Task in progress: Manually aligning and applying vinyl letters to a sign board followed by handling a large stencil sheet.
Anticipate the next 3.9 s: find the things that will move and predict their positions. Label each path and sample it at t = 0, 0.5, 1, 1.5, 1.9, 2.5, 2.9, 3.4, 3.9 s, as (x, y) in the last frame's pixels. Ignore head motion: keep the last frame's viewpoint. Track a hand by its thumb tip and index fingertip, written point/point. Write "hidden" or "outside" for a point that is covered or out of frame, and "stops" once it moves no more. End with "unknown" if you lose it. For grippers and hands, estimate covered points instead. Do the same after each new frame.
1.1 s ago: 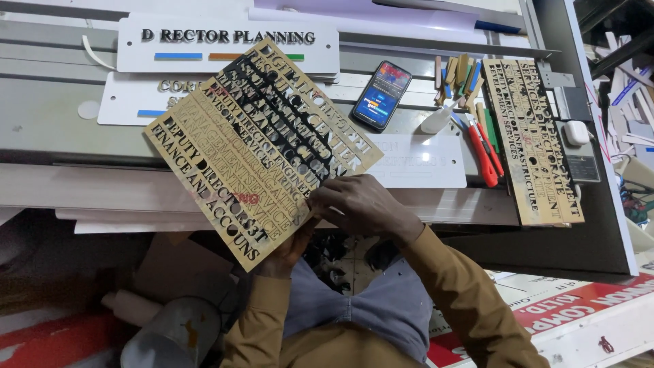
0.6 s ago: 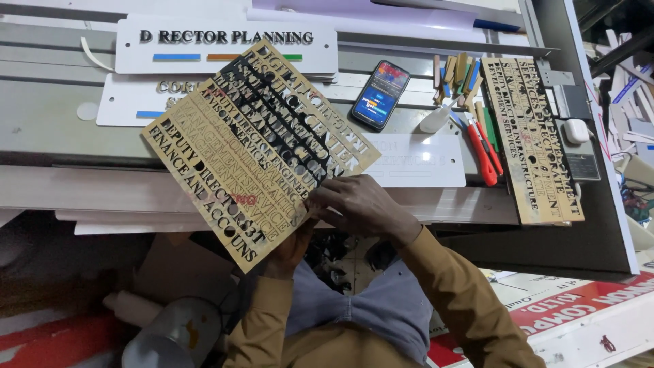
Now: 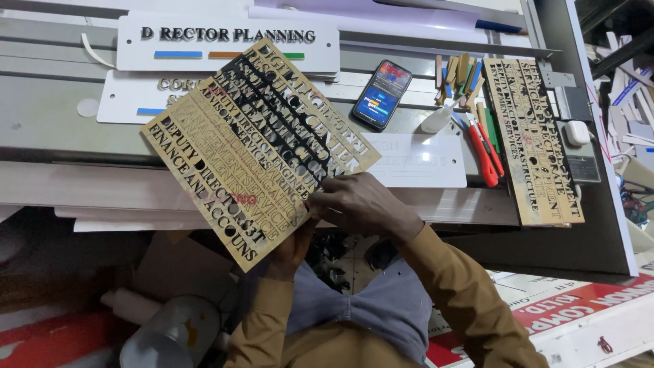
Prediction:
right hand: (316, 211)/(319, 208) (316, 210)/(312, 203) (316, 212)/(311, 202) (313, 212)/(316, 206) (312, 211)/(321, 206) (345, 194)/(338, 204) (320, 201)/(317, 214) (325, 198)/(325, 203) (362, 190)/(341, 187)

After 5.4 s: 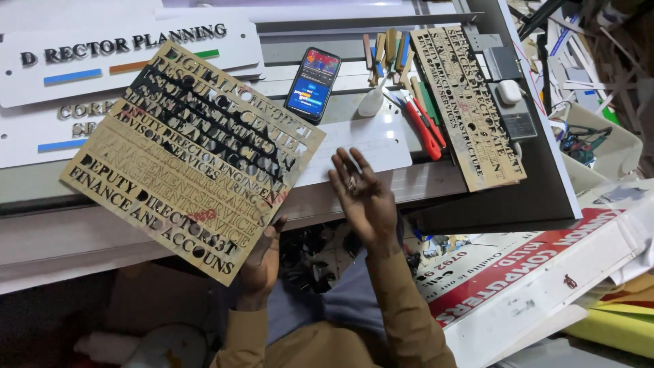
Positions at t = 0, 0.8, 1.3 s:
small cut-out letter piece: (354, 185) (362, 165) (366, 167)
right hand: (362, 174)/(353, 149) (366, 151)/(360, 134) (363, 162)/(362, 135)

